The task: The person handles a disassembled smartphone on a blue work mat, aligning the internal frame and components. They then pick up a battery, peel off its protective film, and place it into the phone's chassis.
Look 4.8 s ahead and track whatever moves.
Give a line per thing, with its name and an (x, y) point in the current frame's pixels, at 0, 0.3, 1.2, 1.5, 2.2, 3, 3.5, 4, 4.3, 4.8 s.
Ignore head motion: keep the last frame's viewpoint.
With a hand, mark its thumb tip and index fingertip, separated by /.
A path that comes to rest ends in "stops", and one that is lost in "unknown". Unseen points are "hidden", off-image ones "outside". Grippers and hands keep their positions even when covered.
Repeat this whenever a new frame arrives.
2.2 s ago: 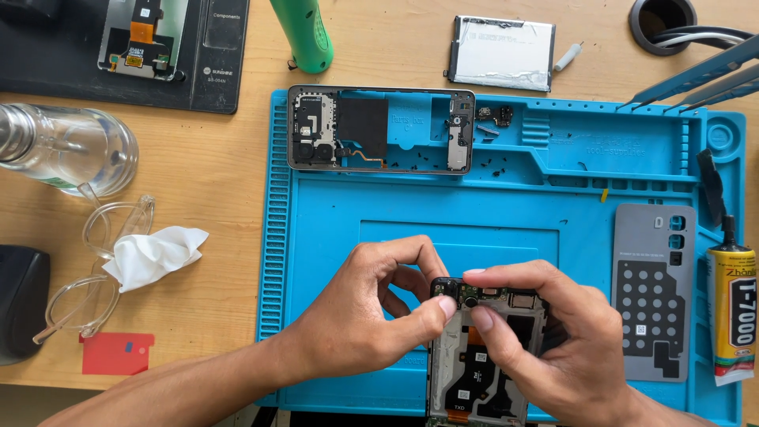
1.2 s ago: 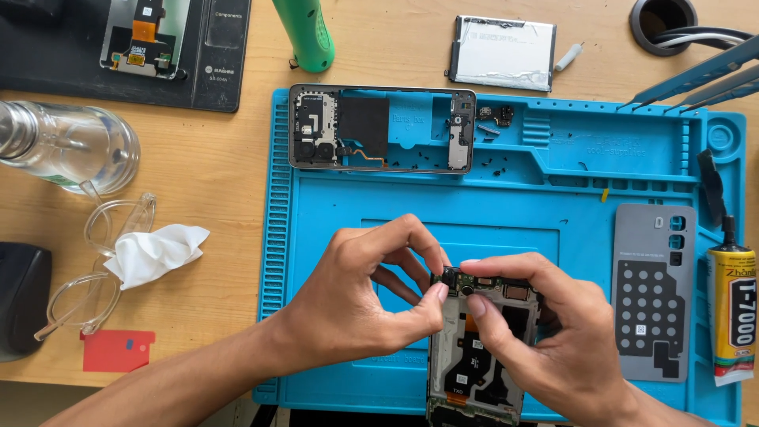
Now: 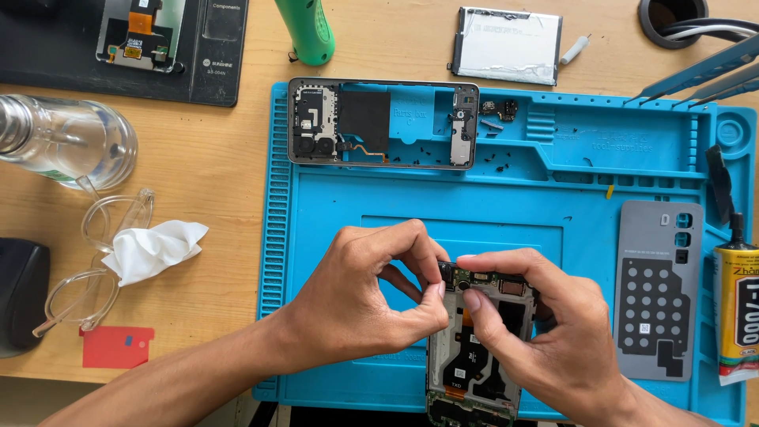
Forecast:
open smartphone chassis with circuit boards: (478, 352) (477, 353) (477, 353) (478, 353) (478, 353) (488, 340) (482, 332) (486, 338) (497, 352) (499, 365)
left hand: (440, 294)/(431, 287) (437, 293)/(426, 289) (441, 293)/(431, 288) (437, 293)/(426, 289) (434, 290)/(423, 286) (437, 269)/(454, 247) (447, 283)/(445, 273) (459, 296)/(454, 282) (470, 327)/(467, 315) (441, 372)/(441, 357)
right hand: (469, 295)/(464, 264) (467, 296)/(464, 264) (468, 296)/(464, 265) (467, 296)/(462, 265) (467, 296)/(463, 265) (497, 288)/(492, 255) (490, 288)/(487, 234) (487, 297)/(498, 249) (493, 317)/(508, 285) (463, 364)/(522, 328)

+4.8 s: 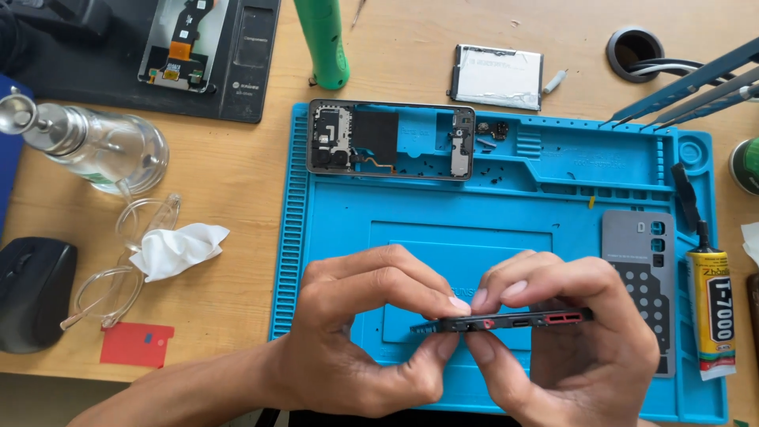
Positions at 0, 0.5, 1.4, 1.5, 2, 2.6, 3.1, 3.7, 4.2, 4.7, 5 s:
open smartphone chassis with circuit boards: (500, 323) (480, 323) (481, 316) (480, 317) (474, 320) (476, 324) (476, 325) (472, 317) (471, 316) (467, 314) (456, 343)
left hand: (452, 332)/(454, 312) (437, 333)/(438, 315) (446, 327)/(444, 306) (443, 329)/(443, 308) (432, 325)/(437, 308) (431, 331)/(438, 313) (431, 332)/(439, 311) (431, 335)/(439, 305) (414, 324)/(418, 305) (435, 311)/(439, 291) (422, 307)/(424, 297)
right hand: (470, 329)/(518, 294) (454, 332)/(502, 309) (464, 325)/(507, 300) (459, 328)/(503, 303) (449, 328)/(503, 303) (451, 330)/(505, 309) (451, 329)/(501, 310) (455, 325)/(504, 301) (464, 322)/(488, 299) (480, 310)/(506, 278) (464, 310)/(482, 276)

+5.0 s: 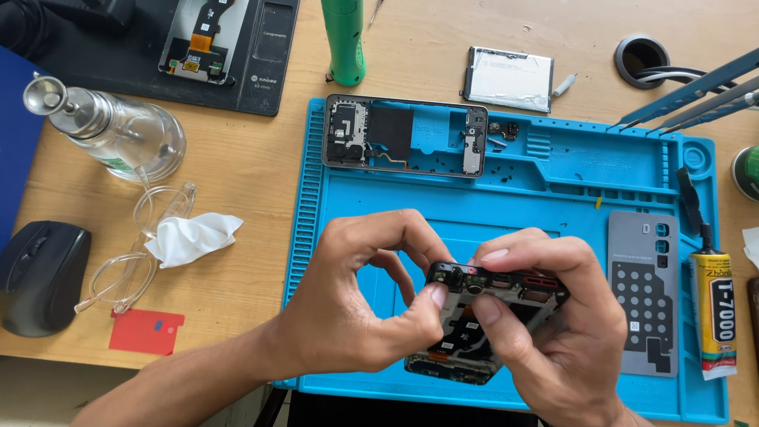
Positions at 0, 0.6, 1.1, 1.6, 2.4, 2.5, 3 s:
open smartphone chassis with circuit boards: (477, 327) (486, 320) (470, 237) (452, 246) (444, 269) (445, 271) (445, 276)
left hand: (445, 291)/(447, 280) (442, 239)/(473, 229) (504, 365)/(495, 168) (496, 317)/(489, 209) (506, 305)/(507, 232) (506, 303)/(508, 233) (511, 300)/(514, 233)
right hand: (484, 297)/(502, 264) (516, 263)/(528, 232) (576, 227)/(569, 159) (604, 227)/(580, 207) (551, 256)/(543, 260) (548, 257)/(545, 262) (541, 267)/(541, 271)

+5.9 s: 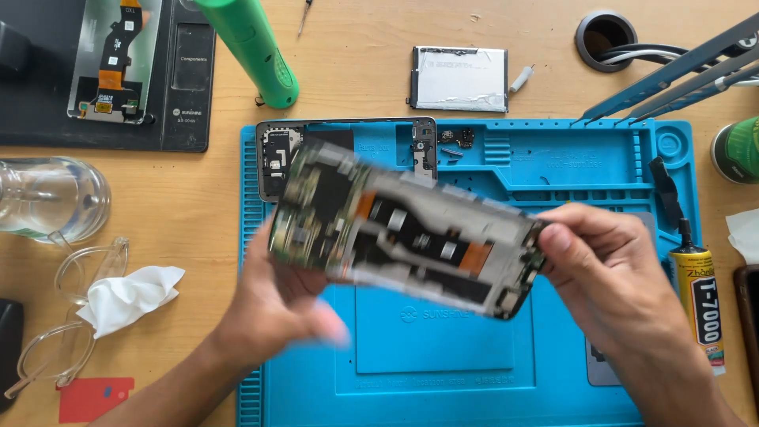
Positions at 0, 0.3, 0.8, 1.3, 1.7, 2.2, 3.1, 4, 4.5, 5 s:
open smartphone chassis with circuit boards: (407, 231) (416, 205) (429, 189) (424, 212) (407, 249) (414, 263) (400, 256) (432, 308) (422, 272) (422, 262)
left hand: (338, 330)/(359, 233) (275, 185)/(300, 166) (290, 191)/(301, 165) (304, 223)/(305, 193) (363, 242)/(351, 206) (356, 261)/(357, 226) (353, 251)/(353, 222) (360, 334)/(334, 325) (363, 276)/(361, 243) (351, 269)/(355, 233)
right hand: (549, 238)/(523, 231) (553, 220)/(531, 211) (560, 206)/(555, 190) (551, 206)/(539, 187) (521, 233)/(502, 207) (517, 248)/(512, 231) (502, 246)/(496, 240) (555, 298)/(556, 283) (543, 260)/(535, 238) (531, 248)/(525, 225)

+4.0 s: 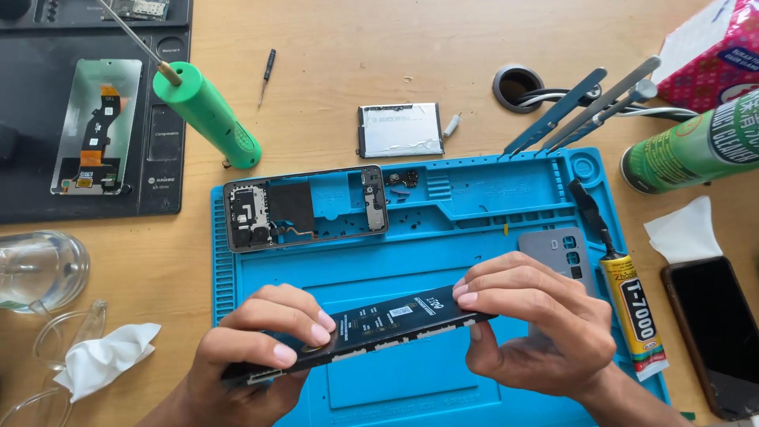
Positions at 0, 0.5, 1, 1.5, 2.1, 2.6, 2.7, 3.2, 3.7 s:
open smartphone chassis with circuit boards: (365, 332) (371, 302) (380, 291) (381, 285) (374, 292) (387, 324) (385, 325) (385, 338) (371, 332)
left hand: (307, 363)/(278, 356) (313, 312)/(308, 283) (300, 306)/(303, 275) (304, 298)/(310, 267) (318, 292)/(323, 262) (346, 318)/(353, 287) (345, 316)/(354, 287) (323, 284)/(351, 303) (319, 280)/(356, 287)
right hand: (468, 312)/(467, 299) (468, 280)/(461, 262) (464, 271)/(459, 251) (463, 264)/(460, 248) (582, 237)/(573, 268) (611, 213)/(581, 220) (601, 225)/(591, 218) (554, 213)/(576, 163) (383, 390)/(364, 276)

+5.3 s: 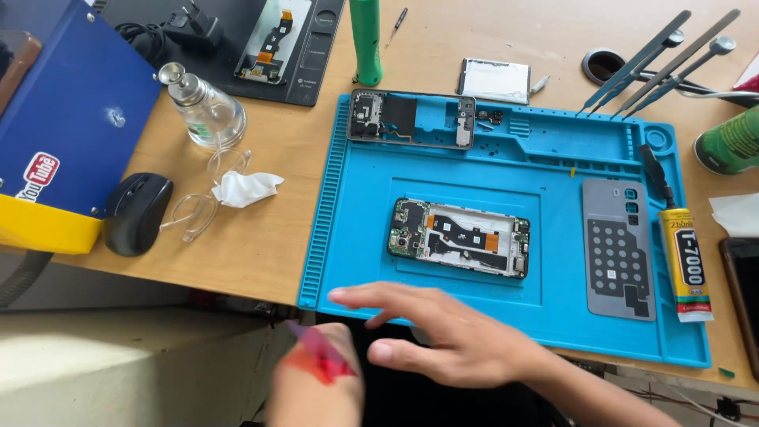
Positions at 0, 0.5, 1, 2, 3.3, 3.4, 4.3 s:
red protective film: (320, 352) (356, 372) (541, 30) (500, 40) stops
silver phone battery: (495, 81) (495, 81) (495, 81) (498, 85) (530, 145) (530, 148) (562, 154)
left hand: (287, 352)/(273, 354) (359, 387)/(316, 351) (210, 300)/(178, 305) (261, 247)/(290, 256) (478, 118)/(477, 84) (470, 127)/(473, 105) (473, 150)/(489, 133)
right hand: (378, 358)/(337, 305) (403, 337)/(380, 315) (543, 36)/(555, 6) (501, 96)/(497, 55) (577, 121)/(514, 113) (572, 130)/(509, 127) (586, 137)/(532, 129)

